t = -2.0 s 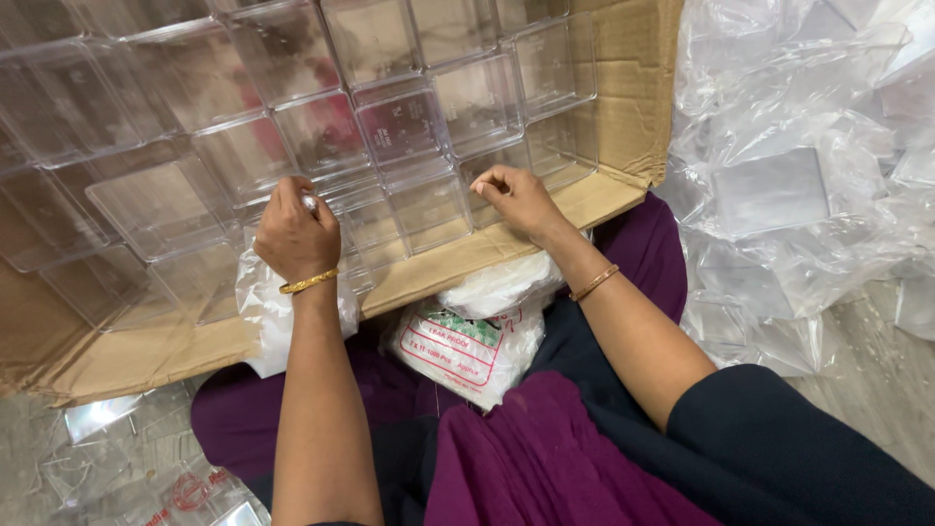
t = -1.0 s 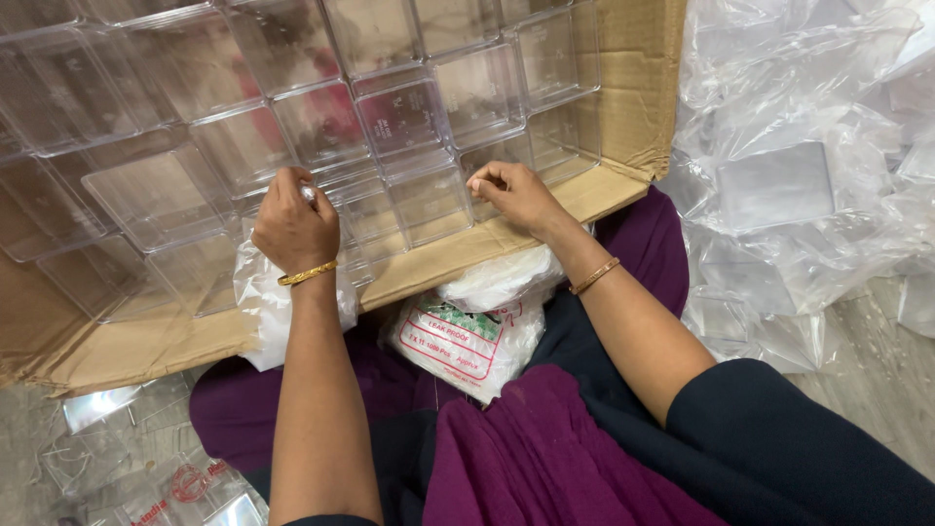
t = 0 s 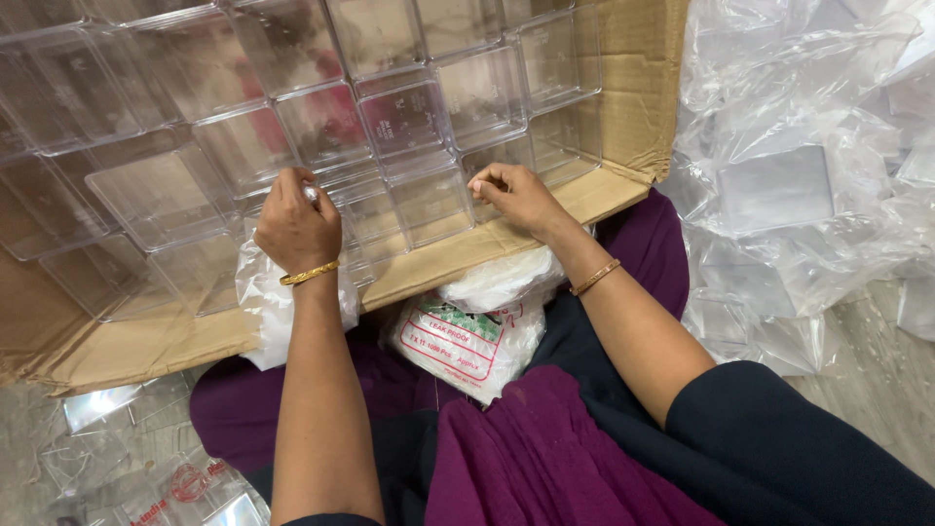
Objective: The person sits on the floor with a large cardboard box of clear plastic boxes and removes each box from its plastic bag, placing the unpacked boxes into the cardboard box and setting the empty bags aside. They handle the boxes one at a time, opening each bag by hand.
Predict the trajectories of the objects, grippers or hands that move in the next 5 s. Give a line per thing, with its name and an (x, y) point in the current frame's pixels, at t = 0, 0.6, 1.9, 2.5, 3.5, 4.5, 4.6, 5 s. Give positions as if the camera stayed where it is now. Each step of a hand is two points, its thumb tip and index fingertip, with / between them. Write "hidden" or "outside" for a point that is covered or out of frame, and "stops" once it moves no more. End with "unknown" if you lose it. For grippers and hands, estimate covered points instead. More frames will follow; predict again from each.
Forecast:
bunch of empty clear plastic bags: (278, 300) (277, 302) (363, 316) (362, 335) (351, 373) (383, 285) (383, 287) (385, 359)
clear plastic box: (431, 209) (431, 209) hidden hidden hidden (391, 216) (387, 215) (387, 284)
left hand: (311, 188)/(307, 180) (312, 189)/(304, 182) (291, 233)/(288, 218) (296, 235)/(297, 219) (309, 295)/(295, 308) (342, 200)/(336, 194) (343, 194)/(339, 193) (351, 149)/(351, 151)
right hand: (476, 186)/(473, 189) (475, 185)/(471, 189) (336, 223)/(335, 221) (329, 230)/(324, 232) (373, 218)/(365, 219) (418, 176)/(416, 182) (422, 170)/(417, 169) (378, 215)/(367, 231)

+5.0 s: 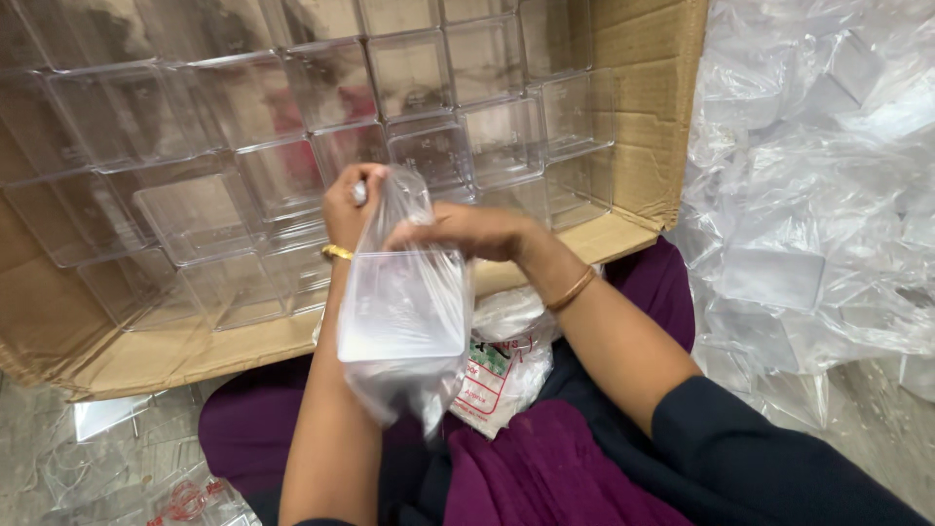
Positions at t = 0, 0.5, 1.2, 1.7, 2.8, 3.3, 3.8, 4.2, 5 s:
bunch of empty clear plastic bags: (394, 392) (410, 283) (408, 281) (422, 288) (420, 283) (406, 316) (340, 380) (395, 312) (425, 308)
clear plastic box: (405, 310) (555, 202) (590, 163) stops
clear plastic box: (430, 158) (430, 158) (430, 158) (430, 158) (426, 137) (428, 228) (415, 312) (549, 221) (529, 211)
left hand: (379, 170)/(379, 172) (388, 175)/(397, 161) (383, 167)/(402, 157) (391, 160)/(399, 183) (373, 153)/(377, 133) (384, 213)/(388, 205) (407, 182)/(415, 193) (371, 177)/(387, 173) (400, 159)/(410, 153)
right hand: (403, 235)/(390, 252) (554, 156)/(550, 175) (443, 207)/(435, 197) (456, 174)/(450, 175) (486, 151)/(474, 126) (468, 181)/(469, 183) (418, 259)/(397, 243) (535, 161)/(509, 165) (449, 182)/(440, 177)

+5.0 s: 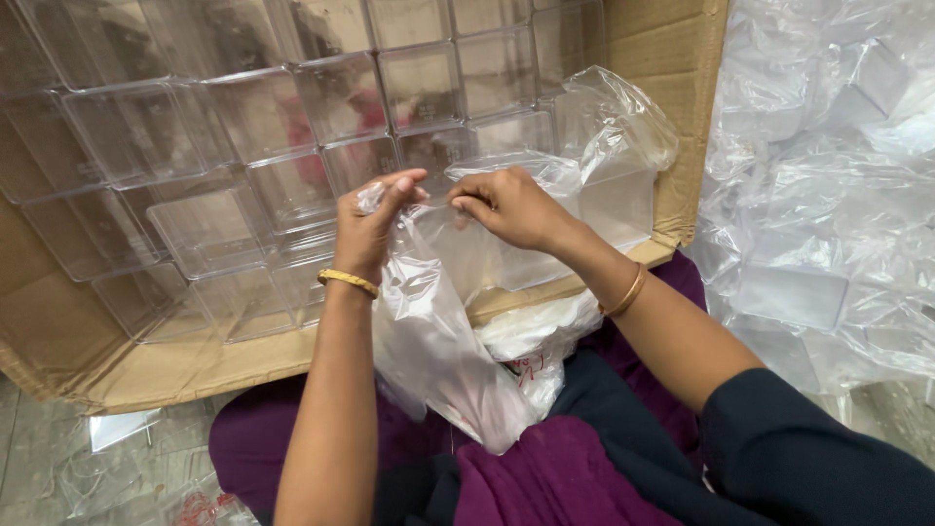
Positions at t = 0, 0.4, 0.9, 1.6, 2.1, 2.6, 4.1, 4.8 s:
bunch of empty clear plastic bags: (431, 329) (463, 310) (451, 252) (397, 337) (406, 316) (438, 329) (349, 291) (311, 290)
clear plastic box: hidden hidden hidden (366, 212) (387, 244) (381, 252) (453, 277) (453, 277)
left hand: (408, 181)/(418, 175) (392, 175)/(415, 182) (458, 134)/(450, 138) (313, 189)/(316, 184) (329, 220)/(345, 225) (339, 210)/(344, 216) (244, 186)/(282, 169) (156, 234)/(185, 195)
right hand: (456, 203)/(447, 198) (501, 168)/(501, 189) (537, 125)/(526, 102) (415, 184)/(407, 159) (418, 204)/(410, 195) (411, 193)/(409, 220) (427, 187)/(431, 146) (263, 230)/(270, 226)

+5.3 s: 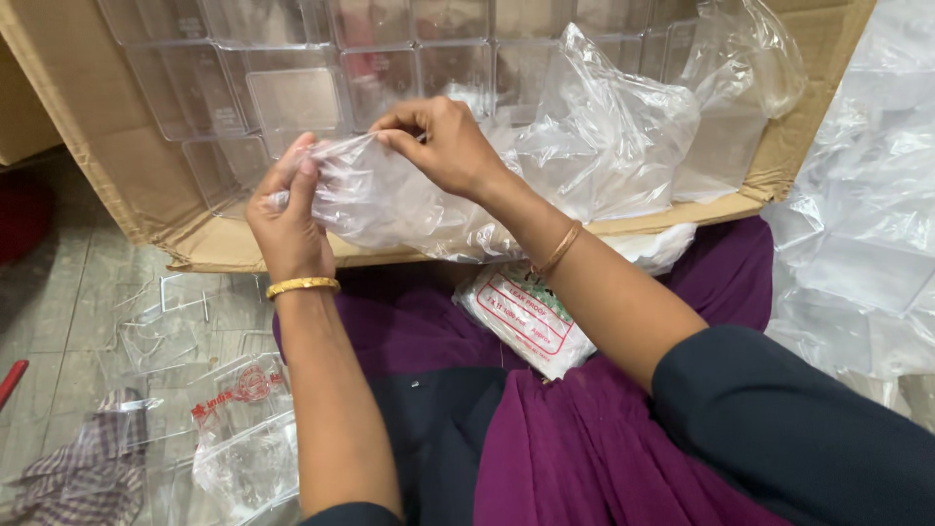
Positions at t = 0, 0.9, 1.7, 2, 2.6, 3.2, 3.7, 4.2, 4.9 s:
bunch of empty clear plastic bags: (387, 202) (394, 213) (367, 221) (381, 239) (424, 306) (312, 302) (243, 265) (342, 219) (332, 234)
clear plastic box: (297, 105) (297, 105) (299, 96) (327, 116) (412, 169) (409, 239) (483, 192) (472, 183) (472, 183)
left hand: (313, 162)/(309, 142) (317, 176)/(339, 176) (268, 107)/(269, 111) (288, 113)/(295, 114) (356, 142)/(372, 158) (392, 79)/(379, 96) (212, 165)/(225, 168) (312, 116)/(334, 107) (279, 174)/(288, 192)
right hand: (380, 136)/(375, 127) (385, 115)/(372, 114) (372, 89)/(339, 64) (398, 93)/(378, 80) (448, 121)/(444, 129) (399, 171)/(387, 173) (486, 168)/(479, 161) (385, 148)/(377, 92) (429, 145)/(426, 161)

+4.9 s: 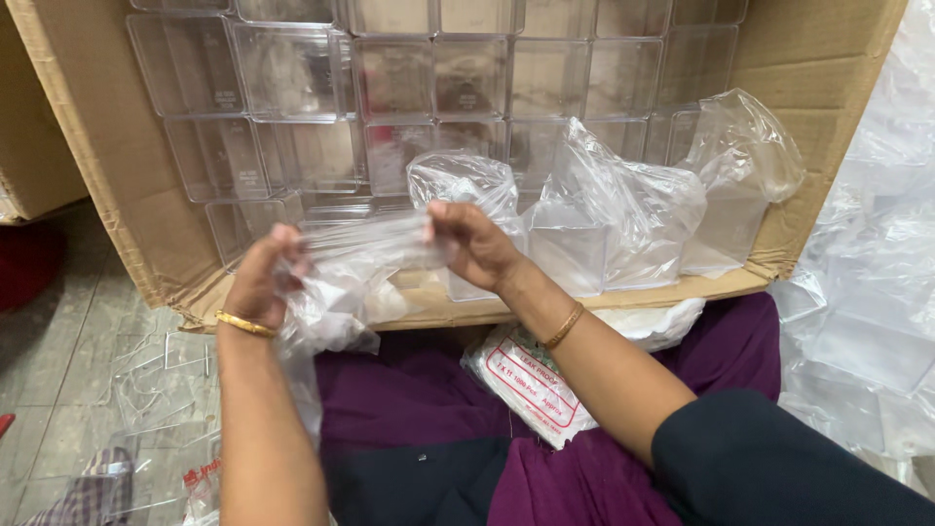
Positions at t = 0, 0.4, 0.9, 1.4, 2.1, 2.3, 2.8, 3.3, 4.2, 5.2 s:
bunch of empty clear plastic bags: (333, 292) (335, 281) (329, 297) (363, 272) (361, 271) (356, 264) (364, 262) (393, 297) (342, 271) (377, 206)
clear plastic box: (479, 263) (479, 263) (479, 263) (479, 263) (479, 263) (479, 263) (479, 263) (479, 263) hidden (549, 274)
clear plastic box: hidden (334, 237) (332, 265) (360, 220) (341, 198) (335, 199) (333, 191) (382, 225) (478, 318) (454, 268)
left hand: (284, 229)/(291, 247) (290, 245)/(296, 217) (283, 243)/(287, 237) (312, 207)/(305, 194) (304, 220)/(286, 210) (291, 223)/(285, 222) (283, 204)/(294, 201) (326, 220)/(339, 224) (439, 202)/(438, 183) (542, 219)/(519, 212)
right hand: (436, 211)/(433, 225) (373, 210)/(366, 193) (387, 259)/(361, 232) (426, 218)/(393, 188) (411, 204)/(385, 171) (385, 190)/(350, 158) (368, 154)/(352, 142) (412, 174)/(412, 181) (498, 295)/(484, 282) (605, 183)/(597, 168)

